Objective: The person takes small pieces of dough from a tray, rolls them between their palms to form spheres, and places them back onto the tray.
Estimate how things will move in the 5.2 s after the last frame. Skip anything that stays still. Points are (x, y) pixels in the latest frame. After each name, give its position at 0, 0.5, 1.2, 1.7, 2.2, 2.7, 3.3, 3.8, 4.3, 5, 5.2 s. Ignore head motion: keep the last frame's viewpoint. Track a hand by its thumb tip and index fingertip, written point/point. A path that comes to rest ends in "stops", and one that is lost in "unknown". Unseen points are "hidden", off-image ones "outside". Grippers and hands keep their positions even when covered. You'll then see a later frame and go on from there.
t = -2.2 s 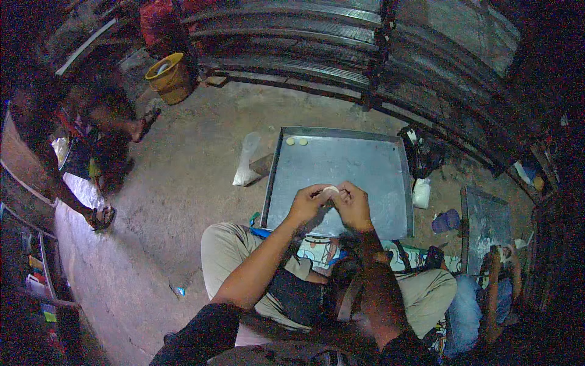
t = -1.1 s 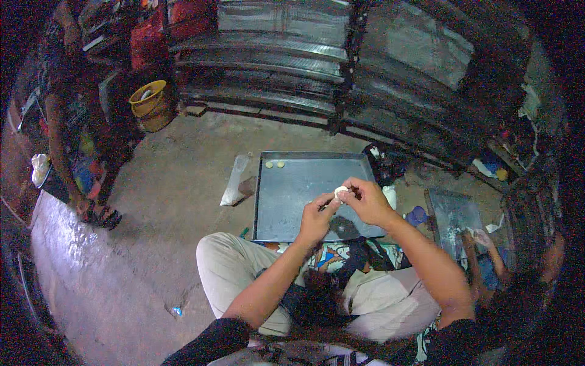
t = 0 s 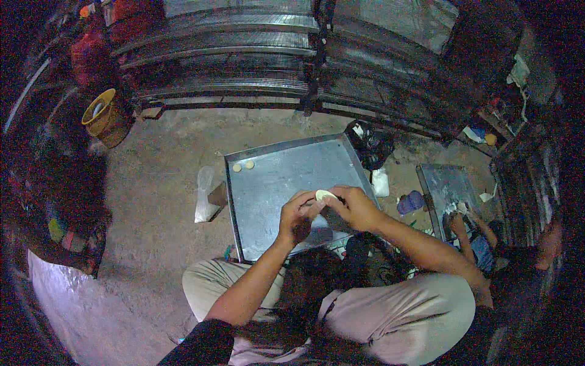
small round piece of dough: (324, 196) (309, 204) (317, 214) (320, 218) (308, 210) (309, 204) (315, 206) (317, 213) (310, 204) stops
left hand: (323, 203)/(321, 196) (306, 205)/(310, 209) (310, 212)/(314, 216) (309, 210)/(316, 212) (308, 212)/(310, 212) (307, 206)/(308, 205) (308, 206)/(313, 206) (308, 212)/(312, 211) (305, 204)/(308, 207) stops
right hand: (328, 203)/(326, 199) (313, 214)/(307, 199) (314, 218)/(317, 207) (314, 218)/(319, 207) (310, 216)/(312, 203) (316, 207)/(316, 204) (312, 212)/(312, 200) (314, 219)/(312, 203) (311, 214)/(310, 196) (313, 211)/(313, 196) (308, 207)/(311, 194)

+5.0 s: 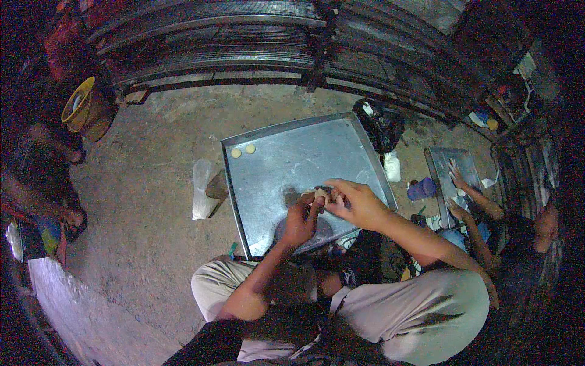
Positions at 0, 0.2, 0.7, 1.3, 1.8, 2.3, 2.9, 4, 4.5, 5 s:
small round piece of dough: (321, 196) (322, 196) (328, 197) (332, 209) (333, 203) (335, 200) (329, 202) (341, 209) (331, 202) (336, 202)
left hand: (322, 200)/(324, 197) (319, 199)/(324, 201) (324, 198)/(327, 200) (322, 199)/(326, 202) (323, 198)/(326, 202) (326, 198)/(327, 204) (320, 200)/(323, 208) (334, 207)/(338, 208) (325, 202)/(326, 202) (328, 206)/(330, 199)
right hand: (329, 208)/(328, 190) (326, 206)/(327, 190) (330, 201)/(335, 201) (331, 216)/(334, 205) (331, 214)/(337, 203) (334, 204)/(338, 198) (330, 209)/(333, 198) (336, 217)/(337, 206) (330, 211)/(329, 194) (333, 203)/(338, 199)

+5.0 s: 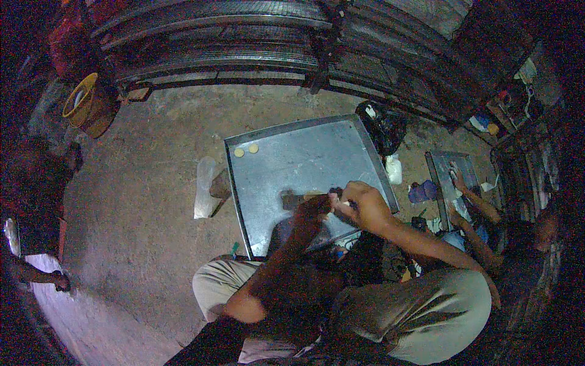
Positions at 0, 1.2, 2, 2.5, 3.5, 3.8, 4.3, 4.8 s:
right hand: (337, 204)/(343, 199) (336, 197)/(337, 189) (337, 199)/(334, 203) (333, 201)/(331, 206) (338, 195)/(335, 203) (332, 202)/(334, 209) (341, 186)/(333, 209) (337, 195)/(334, 201)

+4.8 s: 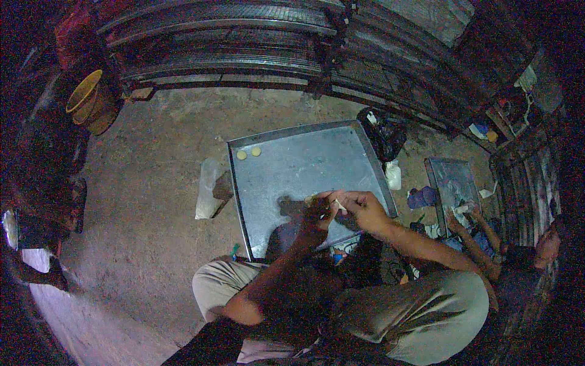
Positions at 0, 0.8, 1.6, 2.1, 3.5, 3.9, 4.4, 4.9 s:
small round piece of dough: (338, 205) (350, 217) (352, 228) (357, 214) hidden hidden hidden hidden
left hand: (334, 205)/(337, 197) (333, 217)/(335, 214) (341, 266)/(335, 261) (360, 221)/(356, 209) (321, 209)/(323, 195) (311, 205)/(338, 202) (305, 212)/(320, 198) (293, 206)/(305, 191)
right hand: (340, 199)/(337, 205) (343, 218)/(345, 220) (346, 232)/(350, 235) (355, 207)/(348, 211) (319, 203)/(323, 188) (331, 206)/(332, 190) (308, 218)/(312, 196) (304, 232)/(304, 201)

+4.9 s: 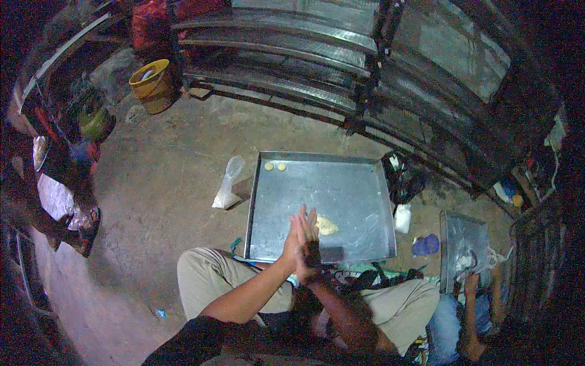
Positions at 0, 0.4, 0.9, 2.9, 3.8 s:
left hand: (292, 215)/(309, 207) (300, 217)/(317, 204) (308, 222)/(317, 208) (310, 224)/(319, 212) (312, 222)/(326, 211)
right hand: (295, 240)/(303, 215) (298, 231)/(320, 211) (317, 229)/(321, 213) (313, 227)/(319, 213) (336, 226)/(329, 211)

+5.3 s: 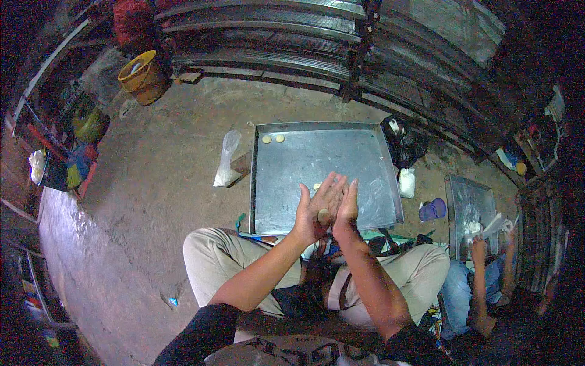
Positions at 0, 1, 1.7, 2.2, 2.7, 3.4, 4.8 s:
small round piece of dough: (324, 216) (305, 209) (324, 183) (303, 140) (297, 136) stops
left hand: (300, 183)/(335, 175) (286, 183)/(305, 173) (306, 189)/(312, 192) (330, 214)/(325, 204) (337, 239)/(342, 227) (323, 186)/(320, 180) (300, 138)/(296, 138)
right hand: (358, 180)/(340, 180) (305, 205)/(304, 200) (326, 184)/(326, 181) (302, 141)/(306, 138) (312, 160)/(315, 152) (359, 205)/(362, 193) (338, 218)/(343, 208)

